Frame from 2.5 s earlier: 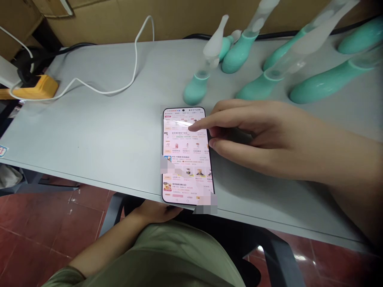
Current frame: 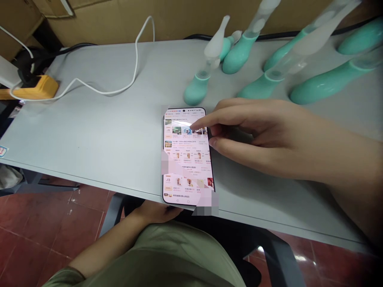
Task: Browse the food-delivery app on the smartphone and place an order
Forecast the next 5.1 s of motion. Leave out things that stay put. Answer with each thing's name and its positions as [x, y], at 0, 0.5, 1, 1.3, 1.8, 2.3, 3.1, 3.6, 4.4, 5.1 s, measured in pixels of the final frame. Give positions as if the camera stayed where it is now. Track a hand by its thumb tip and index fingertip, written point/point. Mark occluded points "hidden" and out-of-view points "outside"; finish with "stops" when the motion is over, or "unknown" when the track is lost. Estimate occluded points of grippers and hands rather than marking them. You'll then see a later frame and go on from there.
right hand: [211, 138]/[192, 132] [213, 141]/[191, 138] [214, 169]/[186, 181] [213, 194]/[177, 210] [205, 126]/[188, 113] [208, 166]/[186, 186] [221, 162]/[207, 185] [217, 173]/[195, 193] [213, 156]/[179, 153] [205, 132]/[184, 119]

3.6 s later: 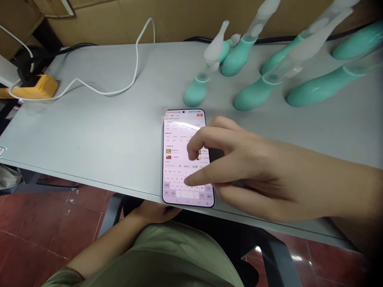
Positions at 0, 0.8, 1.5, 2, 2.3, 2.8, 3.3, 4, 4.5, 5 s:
right hand: [216, 175]/[194, 194] [213, 159]/[179, 155] [205, 134]/[184, 121] [214, 123]/[192, 116] [214, 125]/[193, 116] [211, 128]/[193, 121] [208, 128]/[193, 121] [208, 130]/[192, 118] [206, 132]/[190, 119] [206, 134]/[188, 121]

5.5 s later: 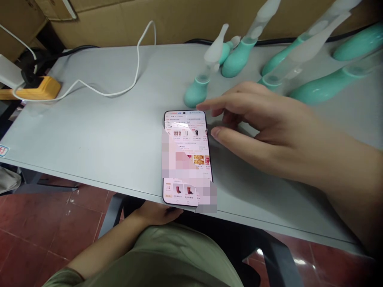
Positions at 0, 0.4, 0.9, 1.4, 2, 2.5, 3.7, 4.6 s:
right hand: [213, 131]/[193, 115] [208, 133]/[190, 119] [208, 138]/[192, 129] [208, 142]/[191, 134] [207, 147]/[190, 138] [213, 151]/[195, 159] [215, 131]/[201, 133] [209, 158]/[186, 139]

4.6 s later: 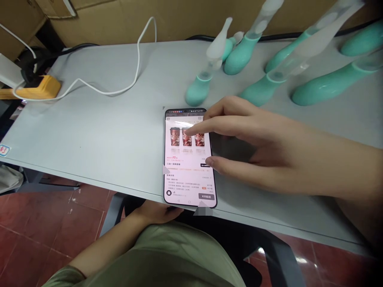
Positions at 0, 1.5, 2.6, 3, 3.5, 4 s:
right hand: [210, 157]/[187, 138] [220, 140]/[200, 146] [212, 154]/[190, 143] [202, 189]/[177, 135] [205, 168]/[181, 128] [208, 153]/[186, 137]

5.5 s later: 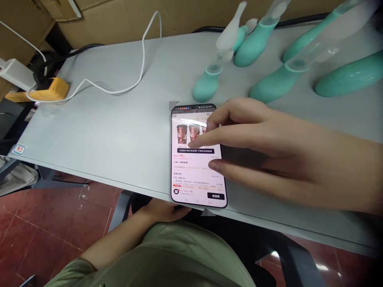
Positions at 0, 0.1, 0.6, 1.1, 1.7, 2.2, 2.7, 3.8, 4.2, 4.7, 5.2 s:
left hand: [186, 208]/[195, 194] [187, 208]/[195, 194] [193, 202]/[198, 185] [192, 201]/[198, 189] [187, 206]/[194, 193] [186, 209]/[193, 196] stops
right hand: [218, 161]/[190, 149] [220, 161]/[192, 155] [232, 181]/[194, 199] [241, 179]/[196, 200] [224, 151]/[199, 160] [222, 145]/[197, 146] [224, 146]/[196, 146] stops

